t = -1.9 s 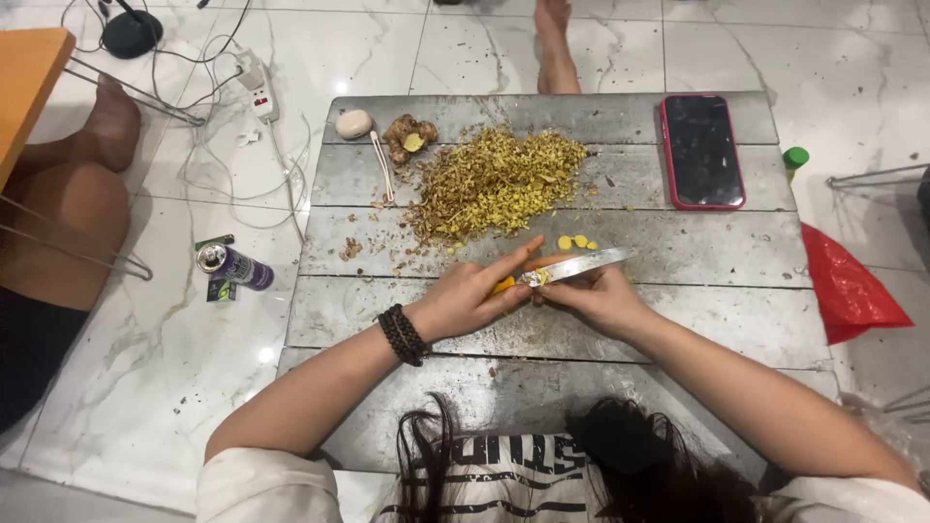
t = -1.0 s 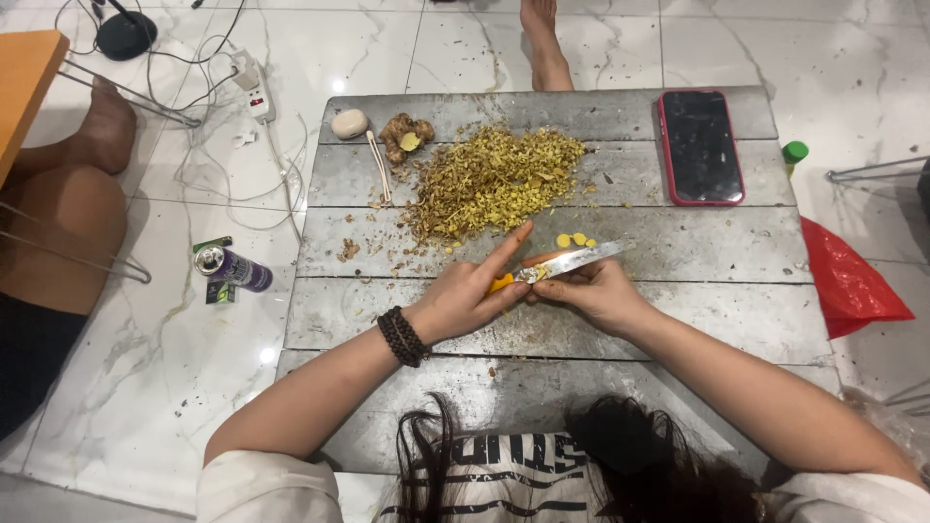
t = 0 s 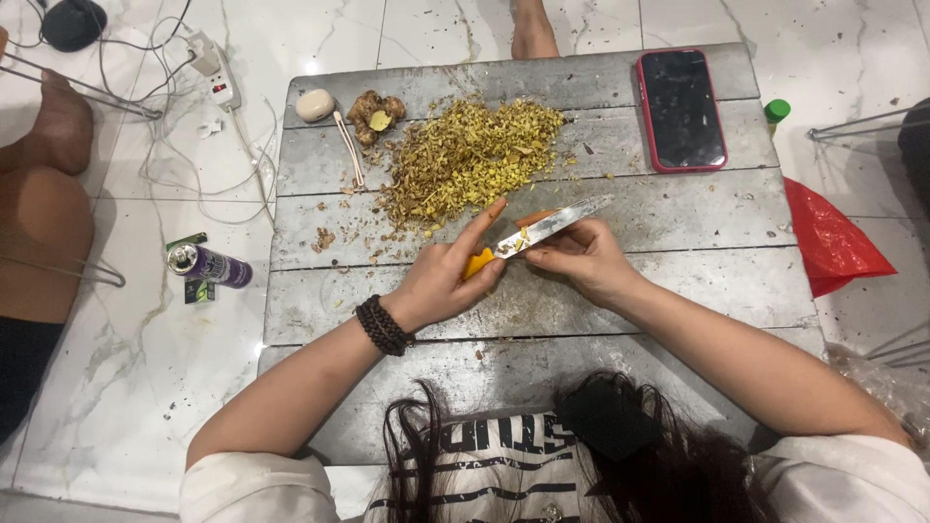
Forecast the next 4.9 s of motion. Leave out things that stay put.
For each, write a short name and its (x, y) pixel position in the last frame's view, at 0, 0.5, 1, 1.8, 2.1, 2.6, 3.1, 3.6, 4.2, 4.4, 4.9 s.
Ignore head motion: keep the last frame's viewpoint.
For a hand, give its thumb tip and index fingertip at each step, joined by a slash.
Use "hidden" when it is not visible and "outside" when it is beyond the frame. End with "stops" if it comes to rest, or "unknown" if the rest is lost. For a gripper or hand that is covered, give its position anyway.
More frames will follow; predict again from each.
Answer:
knife with yellow handle: (533, 234) (513, 226) (531, 220) (530, 219) (509, 197) (500, 194) (502, 190) (502, 188) (506, 206) (510, 219) (513, 237)
left hand: (496, 265)/(502, 205) (493, 259)/(495, 202) (497, 257)/(502, 210) (497, 257)/(502, 208) (484, 243)/(481, 196) (484, 234)/(480, 181) (477, 235)/(473, 188) (477, 236)/(474, 189) (479, 247)/(488, 208) (479, 257)/(489, 214) (462, 295)/(503, 249)
right hand: (530, 261)/(531, 222) (533, 247)/(534, 236) (536, 249)/(528, 236) (533, 247)/(526, 232) (540, 234)/(537, 225) (491, 304)/(500, 298) (530, 245)/(528, 227) (529, 247)/(533, 226) (539, 235)/(540, 227) stops

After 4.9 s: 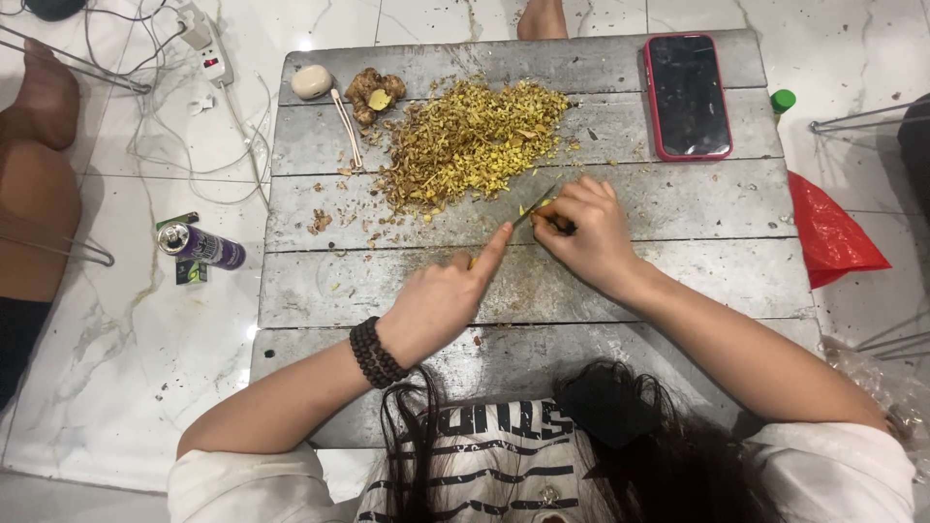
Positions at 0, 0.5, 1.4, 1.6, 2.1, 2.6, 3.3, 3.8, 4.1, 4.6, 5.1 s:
knife with yellow handle: (516, 222) (512, 228) (517, 228) (518, 229) (516, 227) (500, 225) (512, 225) (504, 224) (493, 221) (496, 220) (503, 222)
round yellow ginger slice: (538, 211) (538, 212) (537, 215) (537, 214) (525, 212) (529, 214) (517, 212) stops
left hand: (462, 281)/(506, 234) (466, 295)/(503, 241) (466, 291)/(507, 238) (466, 293)/(508, 242) (468, 291)/(509, 239) (457, 292)/(493, 235) (465, 288)/(504, 240) (458, 289)/(496, 238) (446, 290)/(484, 234) (452, 285)/(488, 233) (454, 286)/(493, 234)

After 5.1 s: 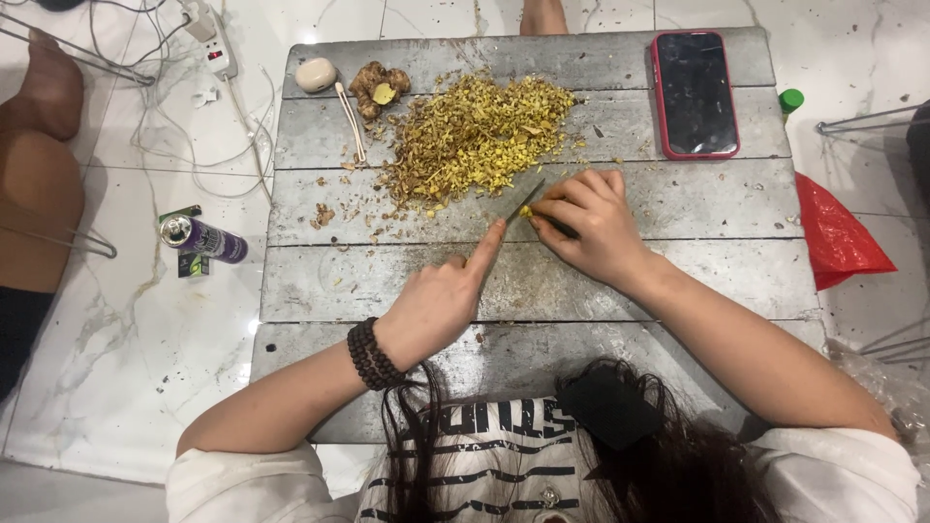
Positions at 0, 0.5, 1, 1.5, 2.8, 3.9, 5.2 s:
right hand: (535, 219)/(535, 211) (536, 218)/(537, 214) (537, 219)/(537, 216) (535, 222)/(536, 220) (536, 223)/(535, 221) (538, 219)/(539, 221) (557, 207)/(548, 199)

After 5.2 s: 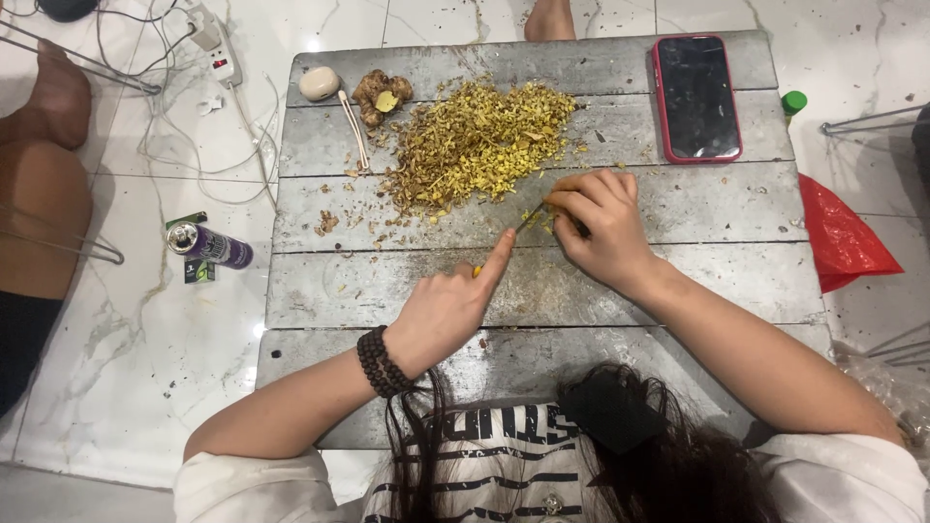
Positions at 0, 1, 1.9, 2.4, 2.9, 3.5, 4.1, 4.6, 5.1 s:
knife with yellow handle: (519, 228) (525, 232) (516, 230) (514, 232) (504, 237) (502, 228) stops
left hand: (466, 287)/(509, 240) (472, 282)/(514, 243) (468, 271)/(502, 235) (466, 269)/(500, 238) (458, 262)/(498, 230) (451, 252)/(488, 219) stops

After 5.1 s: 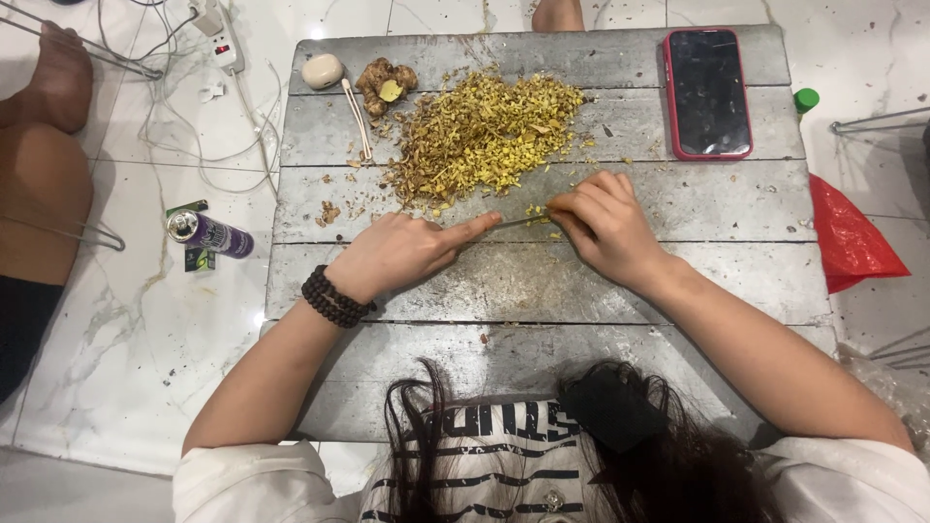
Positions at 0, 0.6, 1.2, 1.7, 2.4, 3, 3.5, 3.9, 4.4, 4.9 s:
left hand: (452, 242)/(493, 212) (464, 258)/(494, 224) (444, 242)/(476, 209) (446, 246)/(478, 214) (450, 253)/(480, 219) (446, 252)/(480, 220) stops

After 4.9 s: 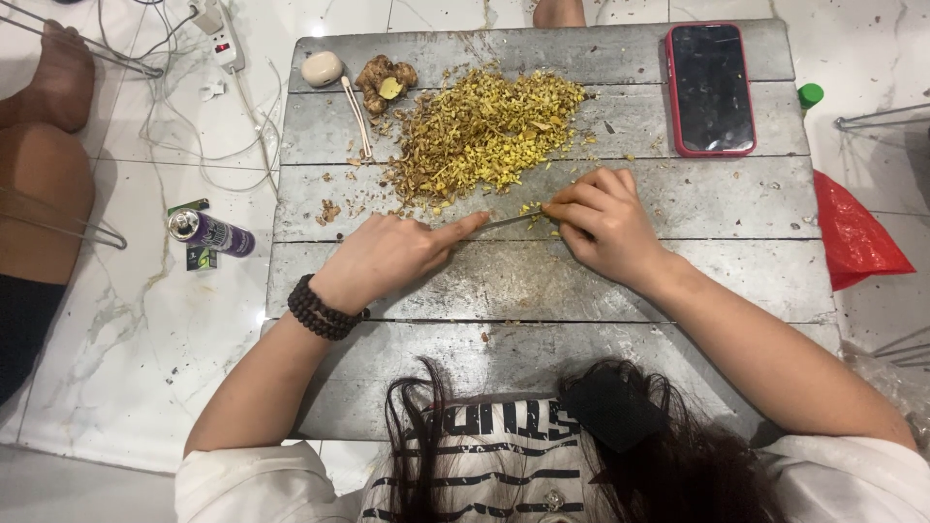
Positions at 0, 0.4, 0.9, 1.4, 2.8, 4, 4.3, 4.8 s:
right hand: (562, 214)/(551, 216) (557, 215)/(546, 213) (560, 214)/(547, 210) (557, 218)/(545, 215) (557, 214)/(543, 203) (556, 209)/(541, 195) (556, 211)/(543, 202) (557, 210)/(545, 202)

